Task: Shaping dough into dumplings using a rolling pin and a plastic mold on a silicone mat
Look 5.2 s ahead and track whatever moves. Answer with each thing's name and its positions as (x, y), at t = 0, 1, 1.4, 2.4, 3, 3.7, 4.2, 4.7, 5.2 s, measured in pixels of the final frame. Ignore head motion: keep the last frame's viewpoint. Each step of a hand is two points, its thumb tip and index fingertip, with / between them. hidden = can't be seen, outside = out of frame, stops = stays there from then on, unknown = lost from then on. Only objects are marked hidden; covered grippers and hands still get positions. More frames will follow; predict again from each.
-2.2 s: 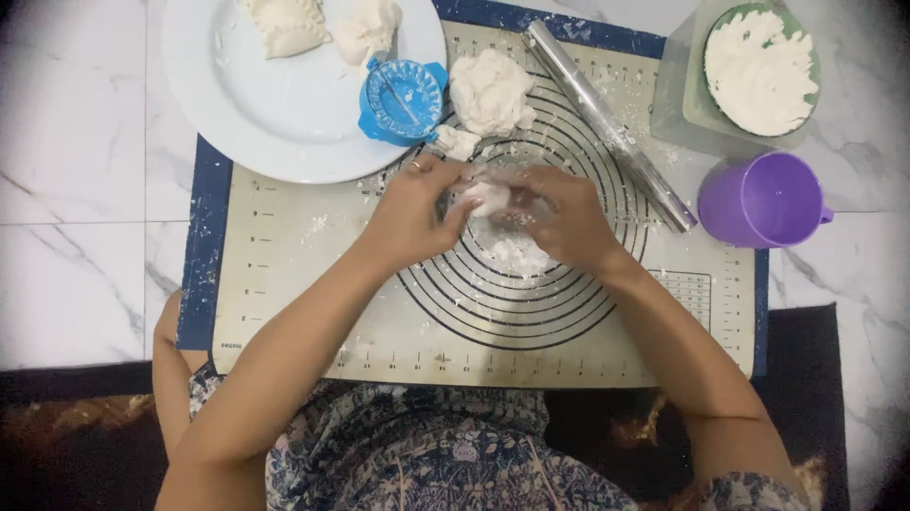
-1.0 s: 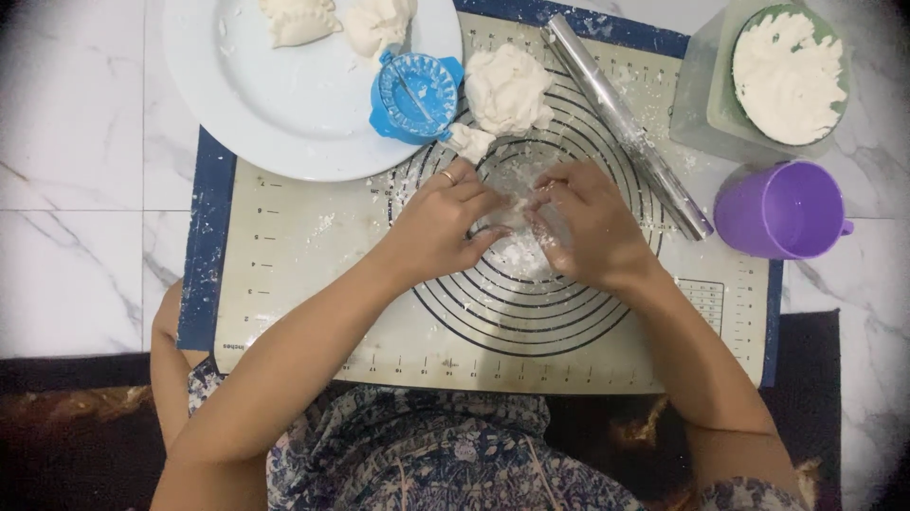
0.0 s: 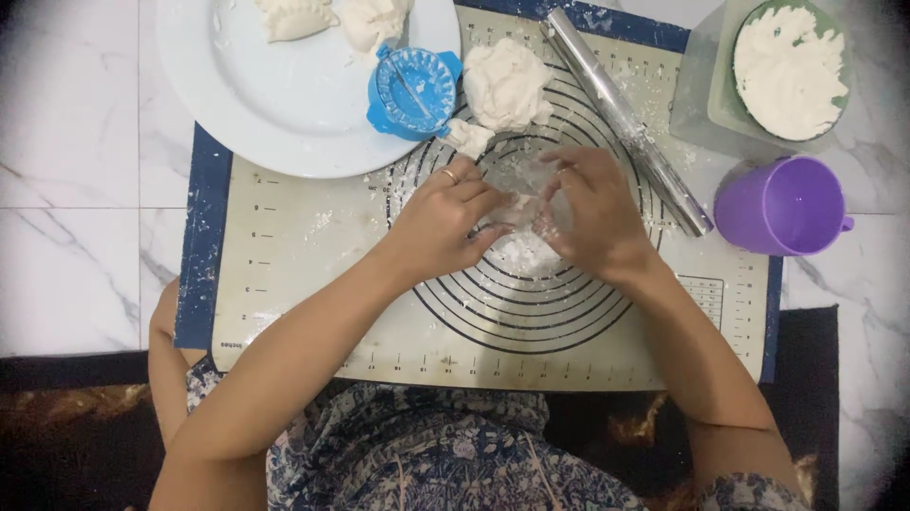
small white dough ball: (520, 209) (508, 205) (507, 199) (489, 209) (496, 206) (501, 195) (509, 180) (503, 172) (498, 172)
left hand: (514, 227)/(505, 201) (498, 221)/(495, 201) (501, 209)/(494, 202) (488, 228)/(481, 208) (486, 234)/(487, 189) (493, 215)/(485, 183) (489, 209)/(500, 165) (486, 193)/(492, 167) (482, 183)/(483, 161)
right hand: (539, 204)/(550, 201) (511, 218)/(520, 196) (515, 206)/(518, 199) (503, 217)/(505, 220) (511, 217)/(518, 201) (504, 215)/(505, 184) (512, 199)/(516, 164) (518, 179)/(516, 158) (504, 195)/(502, 162)

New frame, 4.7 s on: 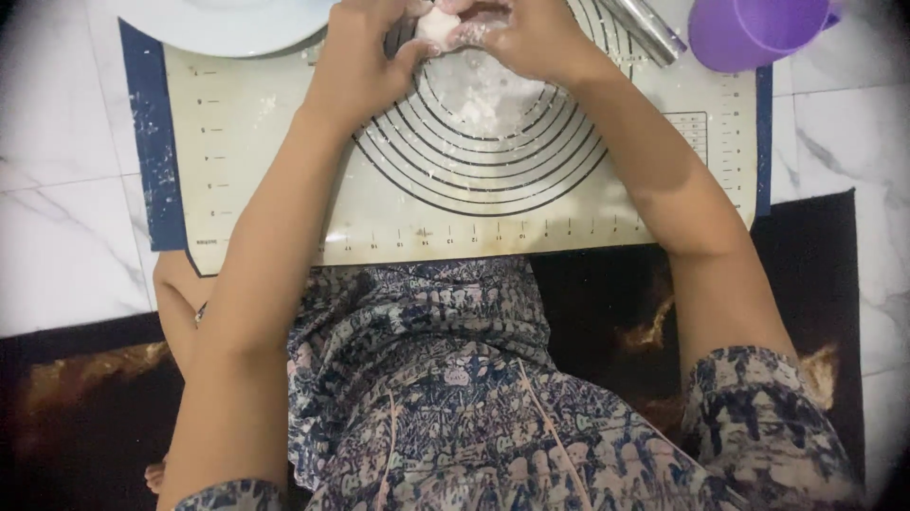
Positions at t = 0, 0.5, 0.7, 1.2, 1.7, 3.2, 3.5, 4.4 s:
small white dough ball: (438, 27) (435, 29) (435, 16) (434, 46) (438, 33) (428, 42) (428, 40) (424, 48)
left hand: (424, 53)/(420, 11) (420, 47)/(414, 14) (414, 41)/outside (426, 75)/(419, 39) (448, 68)/(423, 21) (437, 73)/(424, 55) (430, 66)/(419, 53) (434, 79)/(419, 51)
right hand: (459, 40)/(453, 13) (447, 60)/(434, 13) (444, 48)/outside (457, 52)/(443, 28) (449, 58)/(440, 22) (444, 56)/(446, 41) (448, 52)/(440, 31) (439, 63)/(443, 50)

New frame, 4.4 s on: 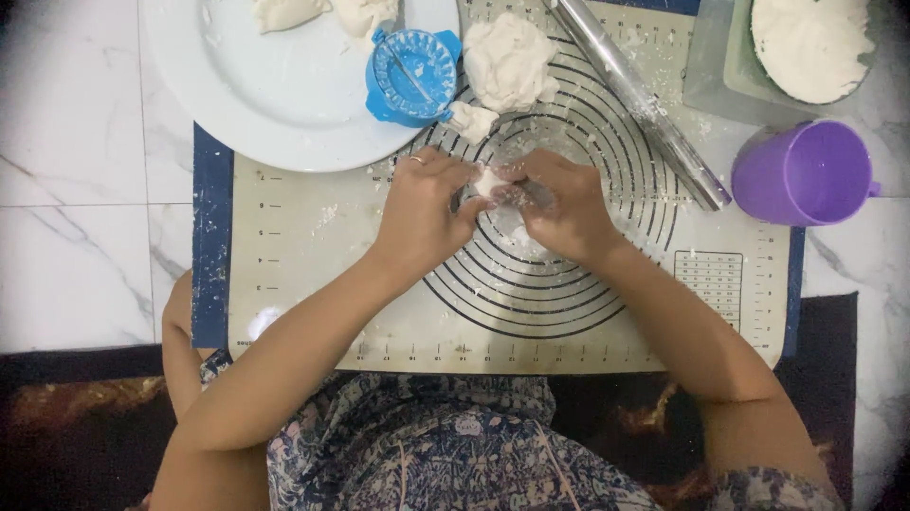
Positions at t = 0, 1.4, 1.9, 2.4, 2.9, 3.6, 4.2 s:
small white dough ball: (489, 183) (493, 191) (492, 209) (492, 209) (492, 209) (497, 217) (495, 202)
steel rolling pin: (638, 99) (638, 99) (638, 99) (638, 99) (638, 99) (603, 78) (473, 202)
left hand: (491, 201)/(481, 177) (485, 209)/(476, 184) (444, 163)/(431, 109) (419, 152)/(378, 90) (468, 174)/(454, 124) (503, 222)/(496, 193) (472, 179)/(426, 101)
right hand: (498, 188)/(504, 180) (496, 208)/(495, 178) (498, 156)/(533, 55) (439, 137)/(481, 59) (500, 128)/(546, 54) (619, 152)/(631, 140) (506, 235)/(494, 197)

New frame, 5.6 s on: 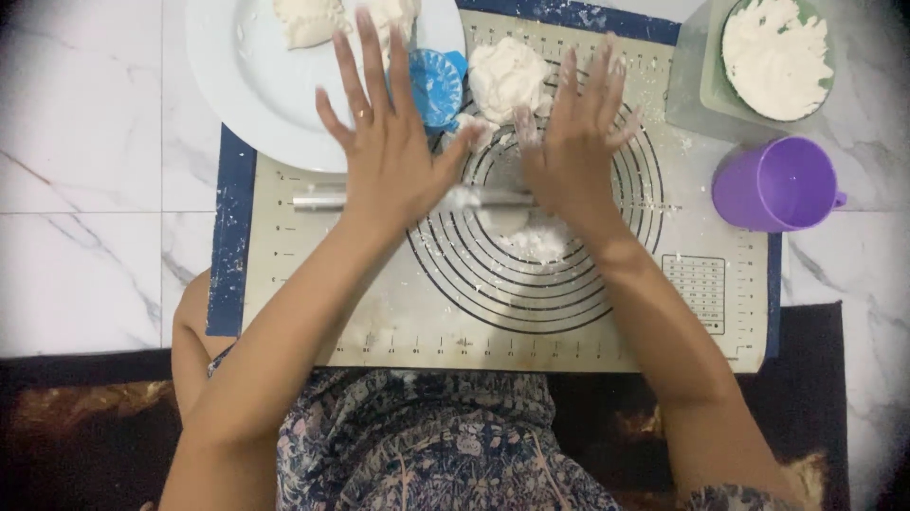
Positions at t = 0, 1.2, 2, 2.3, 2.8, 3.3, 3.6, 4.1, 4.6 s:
steel rolling pin: (432, 199) (435, 188) (440, 196) (436, 218) (437, 197) (441, 207) (440, 209) (444, 192) (445, 231)
left hand: (481, 125)/(396, 35) (486, 118)/(401, 33) (500, 137)/(437, 49) (490, 195)/(425, 111) (503, 149)/(443, 55) (498, 159)/(431, 65) (497, 178)/(434, 83) (506, 146)/(441, 47) (500, 224)/(438, 130)
right hand: (519, 108)/(570, 49) (513, 101)/(579, 38) (517, 109)/(580, 44) (509, 162)/(560, 90) (516, 110)/(576, 47) (516, 113)/(573, 54) (520, 131)/(572, 71) (523, 98)/(583, 37) (522, 177)/(568, 118)

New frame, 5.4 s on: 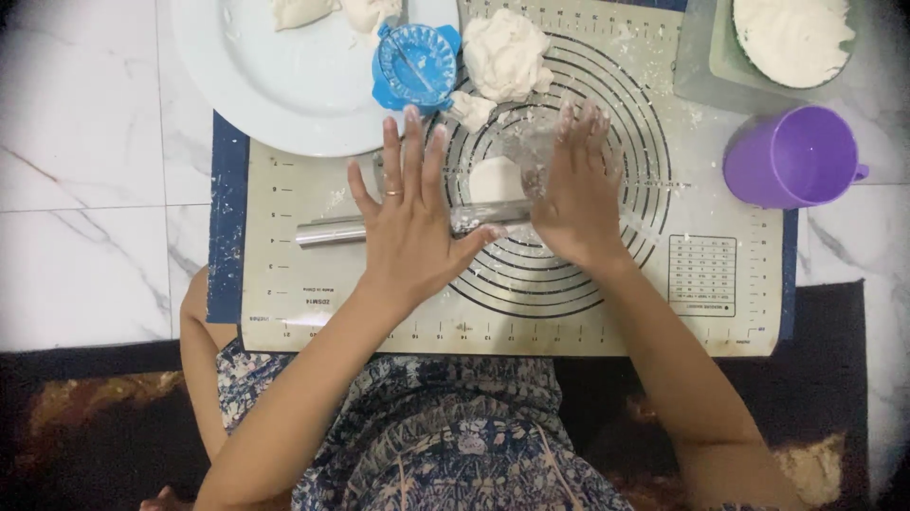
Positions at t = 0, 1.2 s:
steel rolling pin: (437, 221) (434, 188)
left hand: (501, 220)/(433, 125) (502, 158)/(440, 62)
right hand: (521, 168)/(567, 104) (520, 94)/(582, 36)

